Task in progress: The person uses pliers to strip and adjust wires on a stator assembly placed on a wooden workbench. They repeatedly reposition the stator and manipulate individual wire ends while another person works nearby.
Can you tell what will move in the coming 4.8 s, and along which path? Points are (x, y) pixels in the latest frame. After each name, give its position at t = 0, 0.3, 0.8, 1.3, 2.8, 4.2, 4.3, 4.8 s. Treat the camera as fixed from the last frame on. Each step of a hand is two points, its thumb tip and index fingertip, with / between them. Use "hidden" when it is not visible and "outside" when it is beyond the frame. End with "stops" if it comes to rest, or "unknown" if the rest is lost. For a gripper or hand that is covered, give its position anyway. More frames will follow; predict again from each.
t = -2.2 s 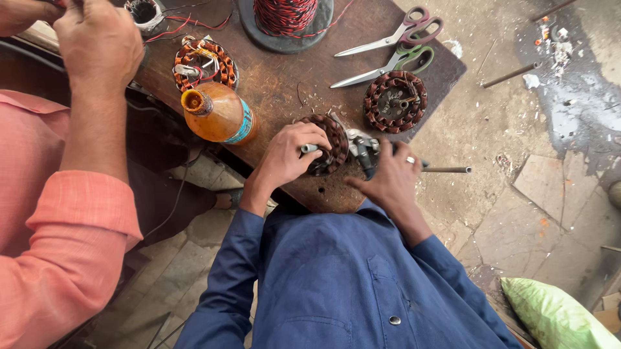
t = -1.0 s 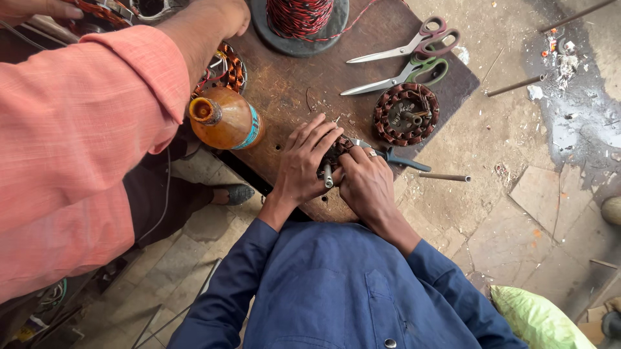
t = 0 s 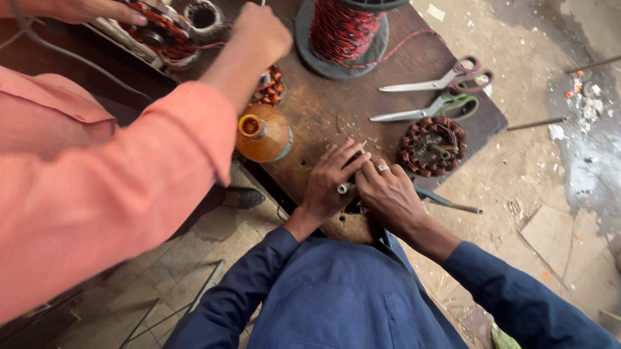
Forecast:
dark brown wound stator with shaft: (355, 184) (355, 183) (354, 184) (351, 186) (352, 191) (343, 183) stops
left hand: (364, 181)/(367, 150) (366, 184)/(366, 148) (368, 186)/(368, 152) (361, 184)/(363, 151) (365, 209)/(365, 155) (362, 201)/(352, 150) stops
right hand: (369, 189)/(367, 172) (368, 187)/(368, 176) (371, 198)/(364, 174) (369, 189)/(367, 179) (365, 194)/(368, 186) (361, 180)/(360, 181) (364, 181)/(359, 183) (360, 181)/(369, 179)

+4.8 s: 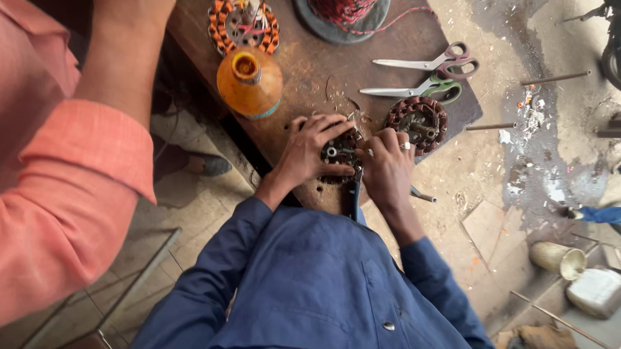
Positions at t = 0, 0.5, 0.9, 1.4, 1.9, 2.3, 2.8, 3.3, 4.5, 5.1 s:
short green wire piece: hidden hidden hidden hidden (352, 159) (343, 134) (331, 103) stops
left hand: (355, 174)/(354, 123) (352, 176)/(350, 124) (338, 167)/(336, 127) (327, 159)/(336, 141) (329, 159)/(337, 150) (330, 159)/(339, 149) (331, 163)/(337, 144) (344, 166)/(341, 145) (340, 162)/(336, 142) (339, 160)/(339, 144)
right hand: (356, 155)/(364, 155) (364, 158)/(373, 150) (362, 155)/(359, 145) (361, 155)/(359, 149) (360, 162)/(364, 160) (410, 152)/(411, 156) (362, 142)/(366, 124) (352, 153)/(356, 149) (347, 154)/(345, 148) (350, 153)/(348, 151)

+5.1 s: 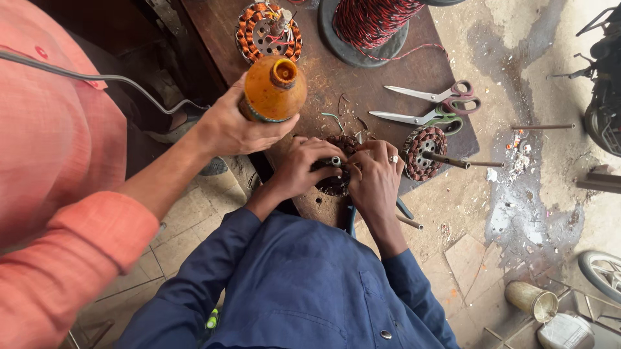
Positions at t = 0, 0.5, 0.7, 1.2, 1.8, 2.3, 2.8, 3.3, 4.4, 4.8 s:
left hand: (341, 172)/(343, 158) (326, 170)/(344, 158) (332, 170)/(345, 160) (330, 173)/(344, 159) (335, 169)/(343, 157) (331, 172)/(340, 159) (324, 172)/(334, 157) (333, 176)/(335, 159) (335, 176)/(333, 161) (332, 173)/(328, 157)
right hand: (351, 167)/(350, 165) (347, 165)/(351, 164) (348, 167)/(351, 164) (347, 166)/(352, 160) (347, 170)/(348, 163) (348, 170)/(347, 167) (341, 170)/(343, 165) (340, 169)/(340, 165) (341, 169)/(340, 167) (396, 171)/(396, 168)

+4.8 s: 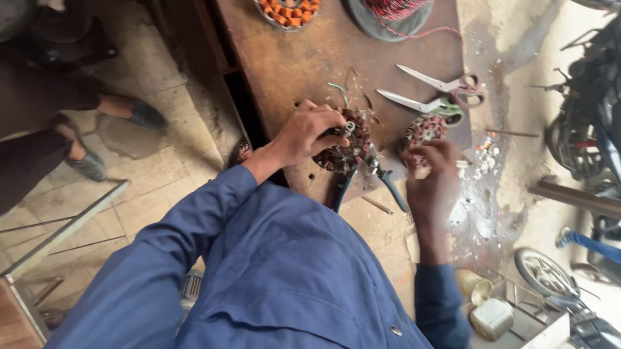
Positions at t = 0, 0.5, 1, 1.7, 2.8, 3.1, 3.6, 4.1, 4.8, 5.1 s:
left hand: (347, 144)/(346, 126) (343, 149)/(349, 130) (341, 147)/(348, 130) (345, 147)/(351, 130) (341, 156)/(352, 134) (344, 146)/(351, 137) (346, 149)/(351, 137) (343, 144)/(352, 123) (342, 139)/(353, 108) (343, 139)/(353, 104)
right hand: (408, 159)/(411, 156) (354, 149)/(358, 143) (354, 144)/(355, 142) (355, 144)/(357, 135) (355, 140)/(356, 138) (356, 141)/(357, 140) (359, 137)/(364, 138) (357, 140)/(362, 140) (350, 136)/(356, 136) (352, 134)/(357, 135)

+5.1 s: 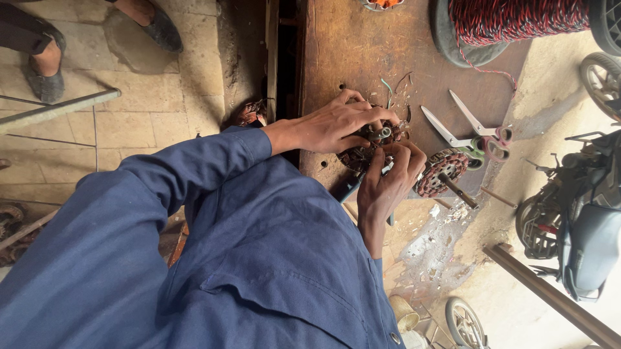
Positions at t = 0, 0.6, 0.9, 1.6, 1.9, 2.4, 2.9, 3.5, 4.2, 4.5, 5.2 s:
dark brown wound stator with shaft: (367, 142) (367, 142) (367, 142) (367, 138) (366, 140) (365, 139) (363, 139) (365, 138) (369, 149) (364, 149) (379, 137)
blue-handled cutting pliers: (371, 175) (371, 175) (371, 175) (371, 175) (371, 175) (371, 175) (371, 175) (371, 175) (371, 175) (371, 175) (385, 176)
short red wire piece: hidden hidden hidden (412, 164) (410, 121) (402, 83) stops
left hand: (369, 148)/(397, 121) (369, 150)/(381, 130) (370, 152)/(376, 133) (368, 148)/(373, 131) (367, 148)/(377, 130) (371, 133)/(372, 127) (372, 132)/(373, 128) (372, 139)/(381, 134) (368, 156)/(382, 142) (365, 157)/(380, 140) (319, 127)/(315, 34)
right hand: (381, 149)/(384, 151) (379, 143)/(385, 139) (378, 141)/(394, 134) (415, 181)/(431, 185) (418, 139)/(429, 142) (379, 154)/(386, 145) (377, 147)/(381, 143) (377, 150)/(384, 149) (398, 183)/(399, 176) (447, 144)/(453, 139) (335, 187)/(414, 195)

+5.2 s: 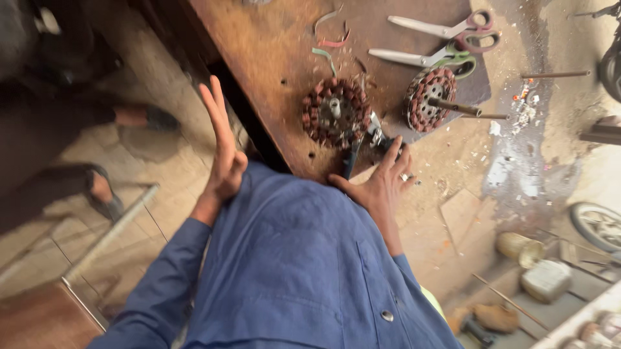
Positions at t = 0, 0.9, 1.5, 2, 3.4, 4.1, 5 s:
dark brown wound stator with shaft: (336, 113) (347, 119) (346, 107) (345, 105) (346, 110) stops
blue-handled cutting pliers: (371, 140) (363, 163) (375, 167) (375, 171) (372, 172) (379, 181) (389, 163)
left hand: (232, 157)/(195, 92) (367, 106)/(368, 95) (374, 100)/(369, 73) (366, 106)/(363, 81) (369, 147)/(363, 74) (358, 130)/(370, 75) (351, 129)/(374, 84)
right hand: (331, 180)/(406, 139) (358, 213)/(361, 164) (369, 201)/(353, 193) (382, 193)/(362, 205) (354, 196)/(354, 212) (362, 203)/(352, 199) (379, 179)/(376, 194)

